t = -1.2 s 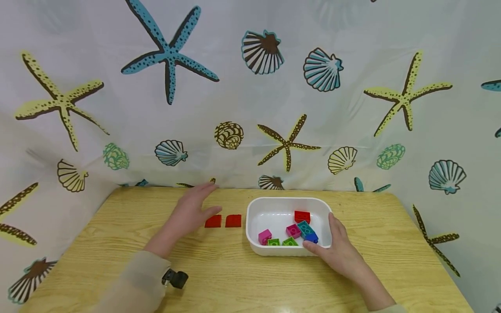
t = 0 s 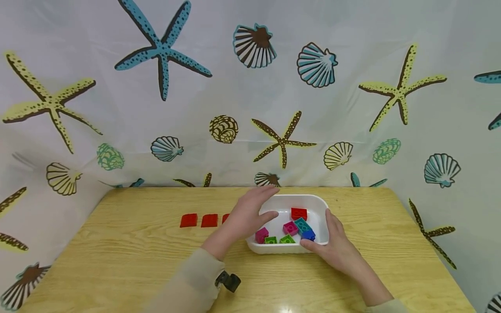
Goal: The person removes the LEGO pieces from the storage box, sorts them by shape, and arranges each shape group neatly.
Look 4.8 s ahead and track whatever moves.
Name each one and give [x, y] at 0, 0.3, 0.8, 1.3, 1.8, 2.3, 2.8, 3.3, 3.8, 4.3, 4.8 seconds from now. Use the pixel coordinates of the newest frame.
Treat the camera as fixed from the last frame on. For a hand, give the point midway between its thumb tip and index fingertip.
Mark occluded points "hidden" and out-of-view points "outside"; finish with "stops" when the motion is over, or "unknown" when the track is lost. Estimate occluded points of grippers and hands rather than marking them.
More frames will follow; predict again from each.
red LEGO brick: [299, 214] [299, 214] [299, 214] [301, 214] [301, 215] [302, 216] [299, 218] [299, 211] [298, 207] [295, 205] [288, 203]
left hand: [263, 197] [275, 201] [285, 205] [288, 207] [288, 210] [288, 212] [287, 210] [286, 204] [283, 197] [282, 198] [274, 197]

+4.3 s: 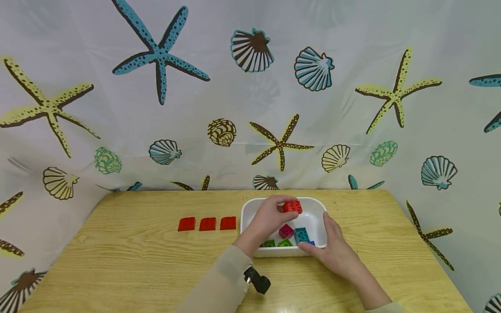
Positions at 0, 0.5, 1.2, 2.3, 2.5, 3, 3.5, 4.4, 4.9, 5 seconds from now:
red LEGO brick: [293, 208] [285, 206] [246, 202] [187, 211] [179, 211] [168, 216] [165, 222] stops
left hand: [280, 201] [272, 200] [236, 197] [182, 205] [175, 205] [166, 209] [163, 214] [164, 217] [165, 211] [166, 208]

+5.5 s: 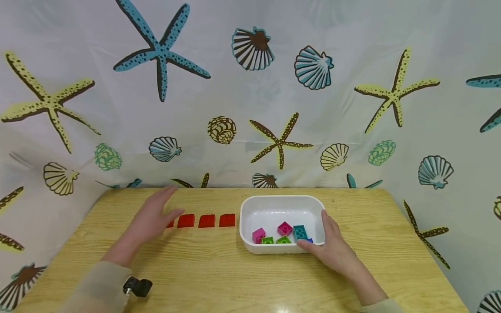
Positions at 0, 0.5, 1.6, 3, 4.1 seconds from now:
left hand: [176, 194] [193, 190] [254, 203] [287, 220] [286, 220]

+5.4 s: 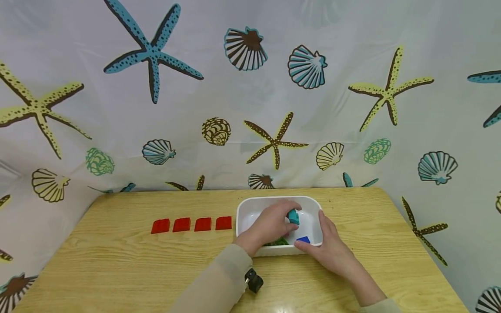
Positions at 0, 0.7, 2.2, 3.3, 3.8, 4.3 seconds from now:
teal LEGO brick: [293, 217] [286, 211] [237, 207] [176, 213] [149, 218] [138, 223]
left hand: [282, 211] [276, 207] [230, 204] [173, 208] [149, 212] [140, 217]

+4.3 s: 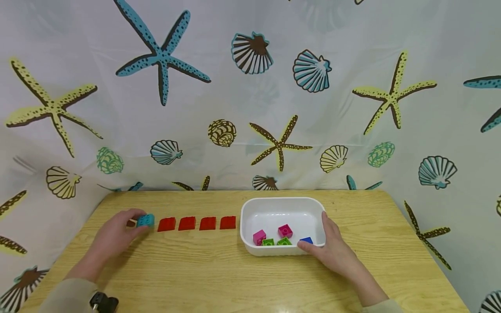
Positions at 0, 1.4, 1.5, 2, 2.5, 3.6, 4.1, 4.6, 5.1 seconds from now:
left hand: [147, 215] [150, 215] [153, 212] [197, 202] [227, 207] [258, 227] [261, 228] [264, 223] [257, 226]

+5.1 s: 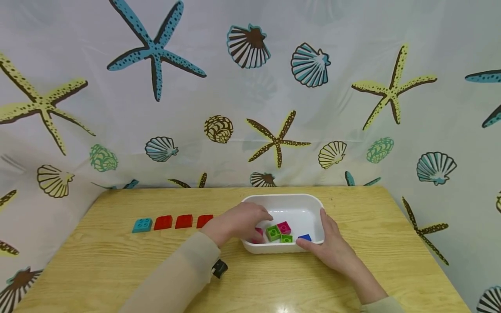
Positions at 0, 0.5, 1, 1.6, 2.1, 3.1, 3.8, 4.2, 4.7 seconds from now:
light pink square LEGO brick: [258, 234] [259, 232] [263, 219] [247, 207] [229, 210] [227, 234] [227, 237] stops
left hand: [255, 224] [248, 229] [251, 217] [235, 204] [218, 206] [217, 228] [216, 230] [215, 227] [225, 213]

